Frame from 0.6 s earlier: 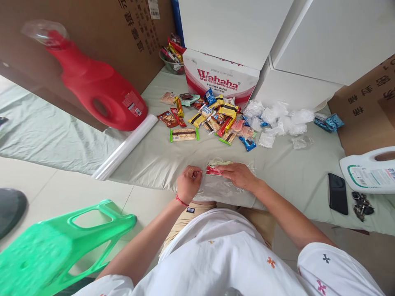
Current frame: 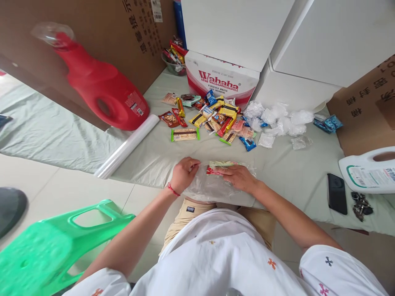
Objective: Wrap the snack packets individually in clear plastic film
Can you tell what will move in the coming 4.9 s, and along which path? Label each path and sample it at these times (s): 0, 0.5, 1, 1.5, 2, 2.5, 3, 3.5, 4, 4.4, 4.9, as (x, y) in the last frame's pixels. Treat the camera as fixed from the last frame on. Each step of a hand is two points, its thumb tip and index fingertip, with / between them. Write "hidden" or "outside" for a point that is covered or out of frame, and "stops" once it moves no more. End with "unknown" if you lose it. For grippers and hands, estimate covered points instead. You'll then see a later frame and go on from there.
red and green snack packets: (218, 169) (226, 168) (228, 168) (228, 168) (226, 168) (215, 168) (214, 168) (215, 168) (226, 168) (228, 167) (219, 168)
clear plastic film sheet: (217, 180) (222, 181) (225, 182) (226, 179) (226, 170) (215, 171) (213, 169) (215, 169) (226, 168) (231, 167) (220, 168)
left hand: (197, 165)/(201, 165) (213, 168)/(221, 168) (222, 174)/(227, 172) (222, 171)/(225, 173) (223, 172)/(223, 176) (200, 158)/(203, 148) (197, 165)/(196, 172) (203, 170)/(210, 165) (215, 170)/(220, 163) (216, 169)/(220, 165) (205, 163)/(204, 161)
right hand: (226, 177)/(222, 182) (223, 179)/(220, 182) (232, 184)/(226, 185) (236, 191)/(229, 190) (232, 162)/(228, 162) (223, 160)/(223, 161) (224, 160)/(223, 161) (224, 160)/(223, 162) (230, 158)/(233, 156) (249, 153)/(247, 153) (233, 164)/(228, 159)

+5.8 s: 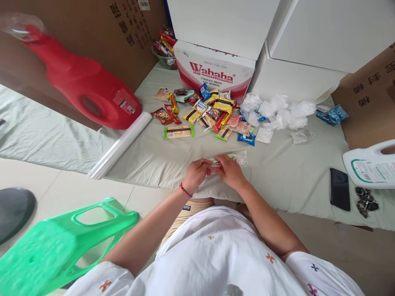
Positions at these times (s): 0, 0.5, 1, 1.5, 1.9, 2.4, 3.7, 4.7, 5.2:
red and green snack packets: (216, 167) (225, 163) (225, 163) (225, 163) (223, 162) (229, 161) (218, 162) (212, 155) (219, 169)
clear plastic film sheet: (222, 164) (231, 162) (230, 162) (226, 162) (223, 162) (229, 161) (218, 162) (212, 155) (219, 169)
left hand: (208, 166)/(215, 165) (215, 165)/(216, 163) (215, 165)/(218, 164) (215, 166)/(220, 165) (216, 165)/(220, 159) (221, 169)/(232, 159) (216, 157)/(220, 154) (200, 146)/(202, 142) (221, 157)/(224, 158)
right hand: (217, 167)/(213, 160) (249, 154)/(248, 151) (246, 151)/(246, 155) (235, 153)/(235, 156) (224, 167)/(224, 158) (219, 180)/(218, 166) (216, 167)/(217, 154) (215, 163)/(216, 152) (224, 167)/(214, 165)

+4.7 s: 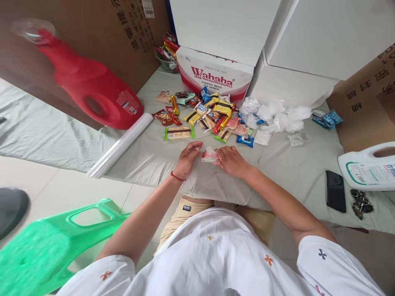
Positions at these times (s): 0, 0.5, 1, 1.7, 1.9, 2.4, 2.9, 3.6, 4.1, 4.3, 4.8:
red and green snack packets: (210, 155) (217, 169) (222, 175) (223, 177) (227, 180) (277, 182) hidden hidden hidden hidden hidden
clear plastic film sheet: (210, 155) (217, 169) (222, 175) (223, 177) (227, 180) (277, 182) hidden hidden hidden hidden hidden
clear plastic film sheet: (251, 121) (251, 121) (251, 121) (251, 121) (251, 121) (251, 121) (251, 121) (249, 129) (230, 166) (235, 172) (238, 170)
left hand: (198, 146)/(201, 143) (220, 157)/(222, 158) (204, 152)/(222, 150) (227, 158)/(221, 152) (232, 162)/(226, 156) (233, 167)/(233, 153) (189, 168)/(188, 164) (198, 172)/(198, 173) (227, 161)/(222, 164) (232, 166)/(227, 169) (226, 163)/(221, 174)
right hand: (213, 163)/(214, 153) (222, 167)/(212, 165) (227, 176)/(219, 175) (227, 182)/(220, 183) (230, 186)/(224, 184) (278, 189)/(275, 186) unknown

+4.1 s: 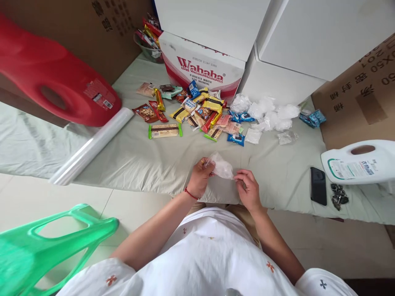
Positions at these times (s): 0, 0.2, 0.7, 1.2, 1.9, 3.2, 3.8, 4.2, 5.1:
clear plastic film sheet: (222, 167) (227, 173) (230, 171) (241, 182) (251, 169) (241, 196) (233, 180) (214, 120) (229, 173)
left hand: (218, 162)/(213, 165) (223, 167)/(218, 170) (217, 164)/(212, 175) (223, 168)/(223, 168) (222, 160)/(219, 167) (222, 180)/(223, 182) (202, 163)/(198, 167) (182, 100)/(187, 94) (204, 161)/(208, 159)
right hand: (239, 179)/(234, 177) (236, 179)/(241, 166) (247, 170)/(244, 171) (258, 176)/(253, 179) (274, 183)/(271, 181) (230, 175)/(220, 150) (234, 155)/(236, 153) (244, 100)/(242, 102) (237, 198)/(232, 197)

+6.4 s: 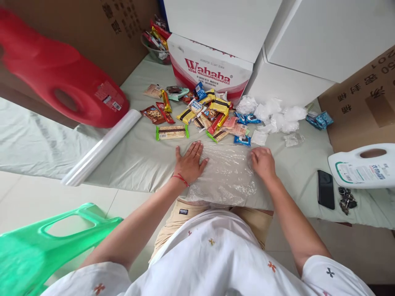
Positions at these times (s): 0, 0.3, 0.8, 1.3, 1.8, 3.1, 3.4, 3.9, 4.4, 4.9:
pair of red and yellow snack bars: (217, 123) (217, 123) (209, 125) (208, 120) (217, 169) stops
pair of red and gold snack bars: (165, 107) (165, 107) (165, 107) (165, 107) (165, 107) (165, 107) (164, 106) (164, 111) (221, 149) (220, 166)
right hand: (252, 153)/(249, 151) (225, 122)/(222, 121) (217, 127)/(209, 124) (211, 126)/(209, 117) (221, 176)/(219, 169) (170, 104)/(175, 106) (164, 109)/(171, 107) (164, 121)/(169, 114) (230, 157)/(221, 150) (233, 176)/(224, 162)

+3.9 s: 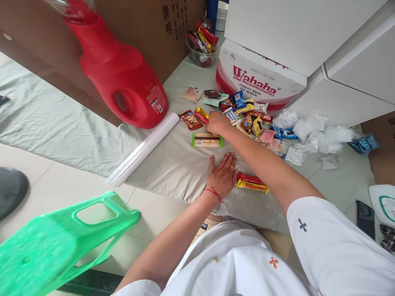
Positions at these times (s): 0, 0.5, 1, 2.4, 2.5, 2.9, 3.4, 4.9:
clear plastic film sheet: (253, 199) (253, 199) (253, 199) (250, 193) (249, 192) (252, 193) (253, 194) (255, 197)
pair of red and gold snack bars: (202, 117) (260, 166) (256, 183) (252, 175) (252, 175) (251, 178) (252, 178) (256, 180)
left hand: (237, 170)/(239, 157) (236, 169)/(238, 156) (236, 169)/(237, 156) (246, 151)/(242, 148) (246, 153)/(243, 149) (249, 158)/(245, 154) (251, 159)/(248, 159) (240, 194)/(249, 187)
right hand: (202, 127)/(205, 119) (269, 175)/(258, 165) (269, 196)/(259, 179) (253, 187)/(255, 168) (251, 183)/(256, 164) (251, 190)/(250, 173) (254, 191)/(250, 178) (267, 230)/(265, 218)

